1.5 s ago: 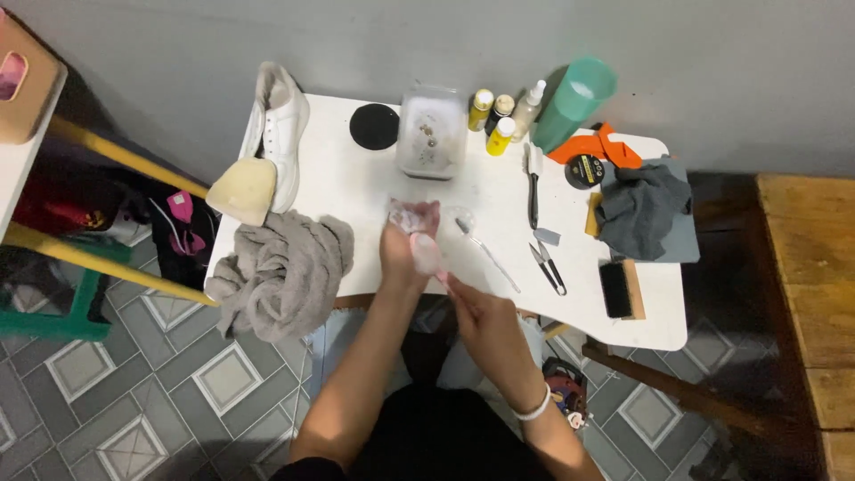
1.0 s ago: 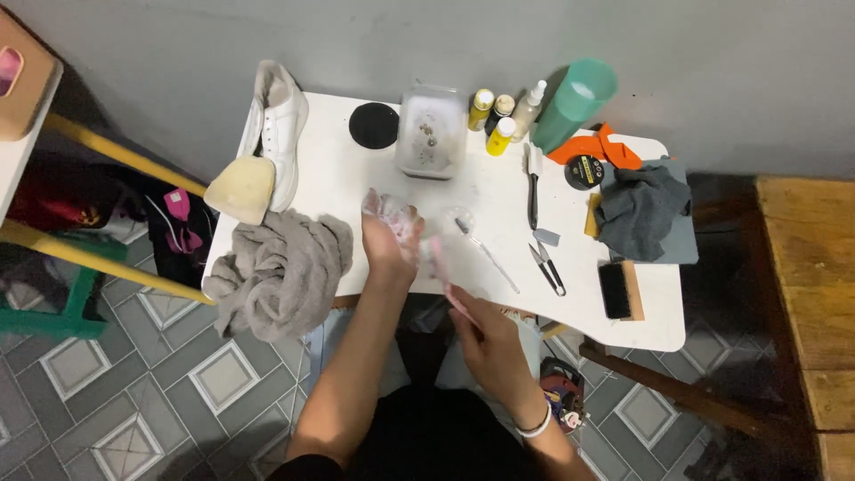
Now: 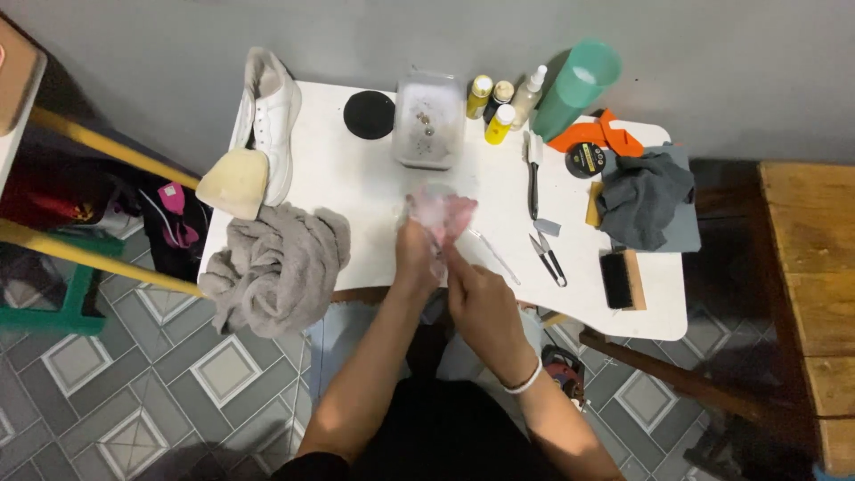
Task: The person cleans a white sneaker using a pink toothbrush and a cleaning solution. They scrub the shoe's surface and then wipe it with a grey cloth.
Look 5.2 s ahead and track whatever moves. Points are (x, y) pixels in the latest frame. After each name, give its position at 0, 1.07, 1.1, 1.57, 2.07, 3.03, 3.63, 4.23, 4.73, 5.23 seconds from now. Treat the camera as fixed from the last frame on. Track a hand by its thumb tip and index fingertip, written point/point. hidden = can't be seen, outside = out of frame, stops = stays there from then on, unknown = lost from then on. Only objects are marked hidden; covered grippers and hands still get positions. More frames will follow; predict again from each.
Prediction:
pink cleaning brush: (437, 231) (439, 258) (438, 247) (440, 239) (430, 263) (442, 258) (434, 276) (445, 251) (437, 272) (434, 276)
bunched soapy white shoelace: (427, 222) (414, 225) (414, 219) (426, 221) (408, 213) (424, 235) (412, 226) (431, 236) (417, 225) (410, 224)
left hand: (413, 194)/(450, 197) (393, 193)/(412, 193) (397, 195)/(414, 189) (418, 197)/(422, 194) (388, 193)/(412, 189) (404, 209)/(438, 212) (428, 259)/(419, 230) (428, 213)/(449, 210) (404, 214)/(415, 205) (392, 208)/(417, 215)
right hand: (452, 275)/(444, 249) (453, 300)/(440, 269) (452, 293)/(440, 263) (451, 285)/(441, 261) (450, 299)/(433, 265) (459, 300)/(444, 265) (448, 310)/(438, 274) (454, 286)/(448, 250) (451, 304)/(440, 272) (451, 305)/(440, 278)

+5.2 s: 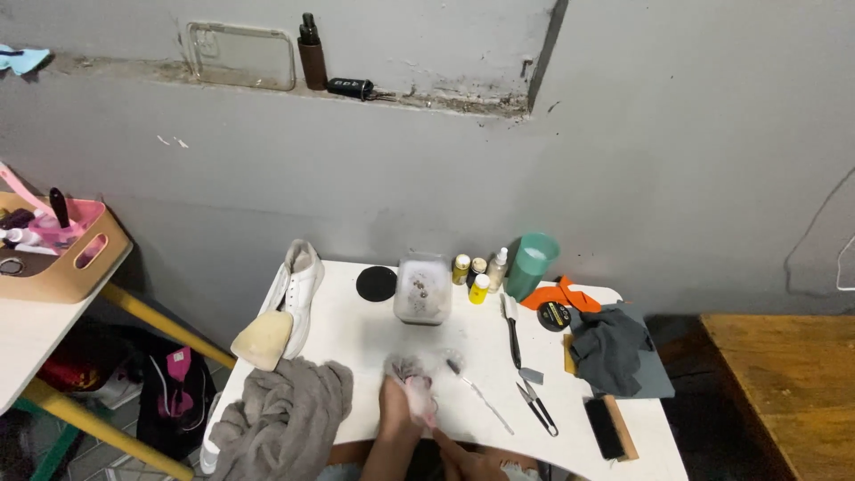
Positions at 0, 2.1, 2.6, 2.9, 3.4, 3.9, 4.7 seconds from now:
pink cleaning brush: (427, 418) (440, 388) (436, 379) (443, 373) (442, 393) (439, 391) (443, 382)
bunched soapy white shoelace: (406, 373) (425, 375) (423, 385) (431, 382) (409, 362) stops
left hand: (390, 358)/(413, 364) (416, 361)/(425, 348) (420, 379)/(422, 384) (419, 358)/(429, 362) (397, 337)/(404, 328) (391, 337)/(402, 334) (398, 354)/(416, 349)
right hand: (445, 450)/(434, 420) (449, 424)/(439, 391) (445, 417)/(438, 385) (450, 415)/(443, 391) (452, 431)/(446, 407) (449, 425)/(441, 403) (455, 421)/(449, 394)

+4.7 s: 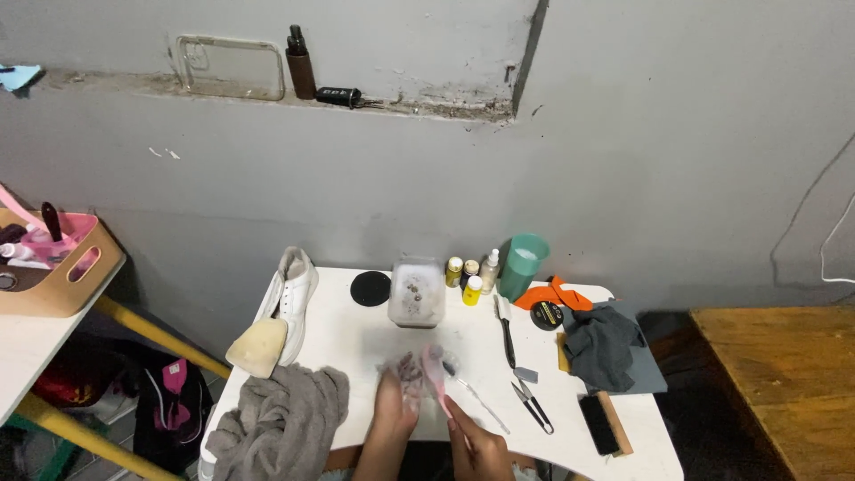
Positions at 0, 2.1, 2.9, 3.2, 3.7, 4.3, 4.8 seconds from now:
pink cleaning brush: (440, 387) (431, 404) (428, 405) (426, 408) (432, 381) (426, 393) (446, 385)
left hand: (395, 360)/(413, 355) (416, 361)/(427, 357) (389, 350)/(419, 362) (403, 348)/(425, 353) (403, 354)/(421, 353) (402, 341)/(428, 346) (380, 324)/(403, 331)
right hand: (452, 426)/(446, 398) (448, 440)/(438, 405) (443, 446)/(434, 411) (442, 444)/(432, 412) (441, 422)/(433, 392) (440, 432)/(431, 400) (458, 427)/(452, 401)

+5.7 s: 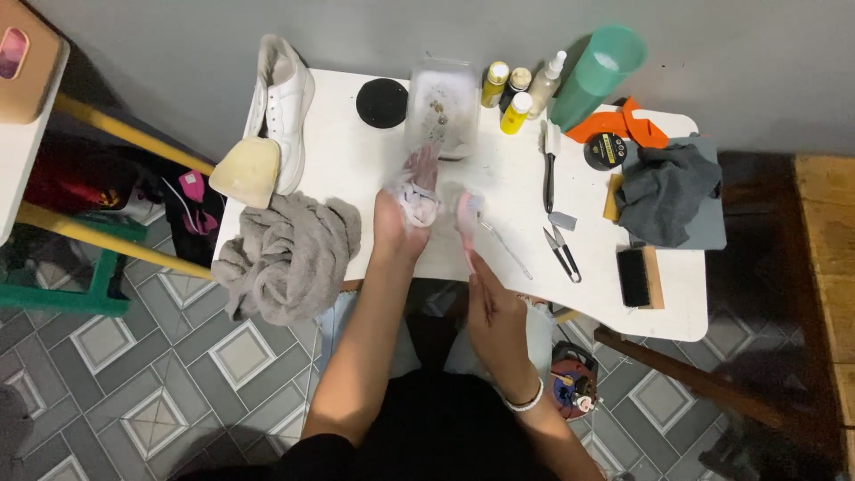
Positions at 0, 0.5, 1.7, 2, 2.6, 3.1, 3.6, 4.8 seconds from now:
pink cleaning brush: (468, 239) (447, 233) (443, 251) (449, 244) (458, 241) (447, 238) (454, 233) (442, 233)
bunched soapy white shoelace: (417, 203) (425, 200) (421, 200) (426, 207) (414, 206) (419, 220) (424, 226) (425, 218)
left hand: (400, 162)/(420, 151) (436, 178)/(458, 158) (414, 171)/(442, 180) (418, 173)/(443, 179) (406, 174)/(426, 179) (389, 172)/(429, 193) (390, 176)/(421, 203) (404, 178)/(437, 184)
right hand: (475, 280)/(470, 256) (461, 275)/(451, 249) (459, 289)/(452, 259) (464, 282)/(457, 250) (471, 278)/(463, 252) (461, 282)/(454, 248) (466, 275)/(459, 242) (454, 272)/(446, 241)

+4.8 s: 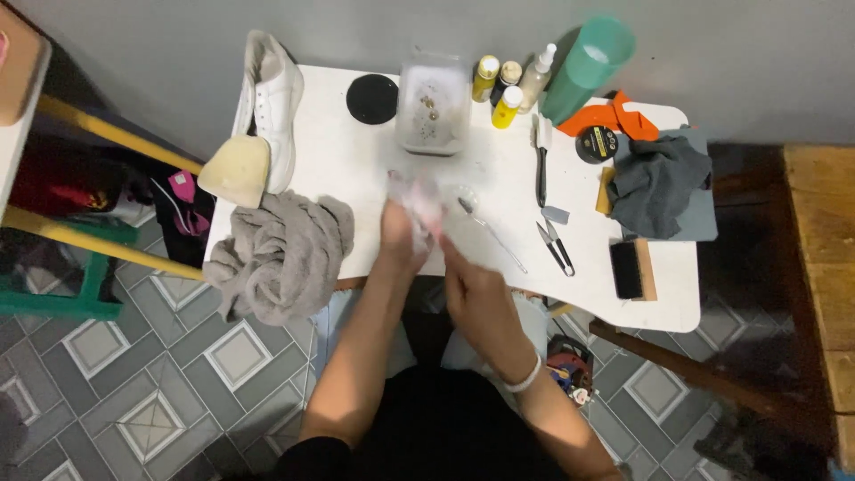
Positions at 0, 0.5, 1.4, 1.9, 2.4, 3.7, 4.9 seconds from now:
pink cleaning brush: (436, 228) (426, 256) (442, 241) (455, 223) (443, 232) (440, 249) (443, 257)
bunched soapy white shoelace: (418, 214) (404, 203) (398, 200) (413, 209) (420, 213) (407, 192) (398, 191)
left hand: (397, 174)/(430, 179) (387, 173)/(416, 174) (376, 165)/(404, 165) (387, 167)/(411, 171) (397, 170)/(417, 177) (393, 155)/(404, 173) (370, 164)/(385, 156)
right hand: (449, 268)/(440, 236) (445, 290)/(432, 262) (452, 286)/(439, 254) (469, 266)/(457, 239) (464, 278)/(454, 246) (460, 287)/(447, 257) (462, 291)/(453, 262)

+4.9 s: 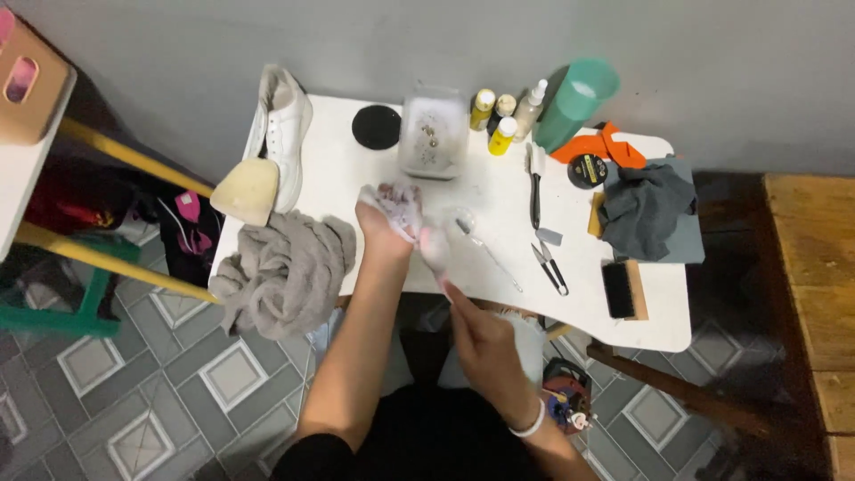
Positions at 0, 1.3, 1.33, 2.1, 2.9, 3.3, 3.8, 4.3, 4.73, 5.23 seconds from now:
pink cleaning brush: (440, 274) (436, 238) (435, 238) (454, 222) (436, 263) (428, 273) (454, 238) (435, 268) (451, 243) (428, 269)
bunched soapy white shoelace: (398, 212) (417, 220) (415, 220) (431, 227) (414, 225) (408, 222) (434, 233) (411, 222) (433, 232) (407, 222)
left hand: (372, 186)/(387, 178) (416, 182)/(440, 175) (414, 182)/(438, 174) (415, 204)/(426, 197) (399, 191)/(424, 178) (392, 201)/(420, 204) (418, 221)/(438, 212) (407, 203)/(425, 198) (412, 218)/(427, 214) (417, 194)/(430, 190)
right hand: (457, 307)/(449, 279) (453, 271)/(444, 244) (452, 272)/(443, 244) (459, 273)/(452, 239) (454, 307)/(443, 265) (448, 315)/(437, 275) (456, 286)/(448, 249) (448, 307)/(439, 271) (461, 284)/(451, 251) (448, 306)/(438, 270)

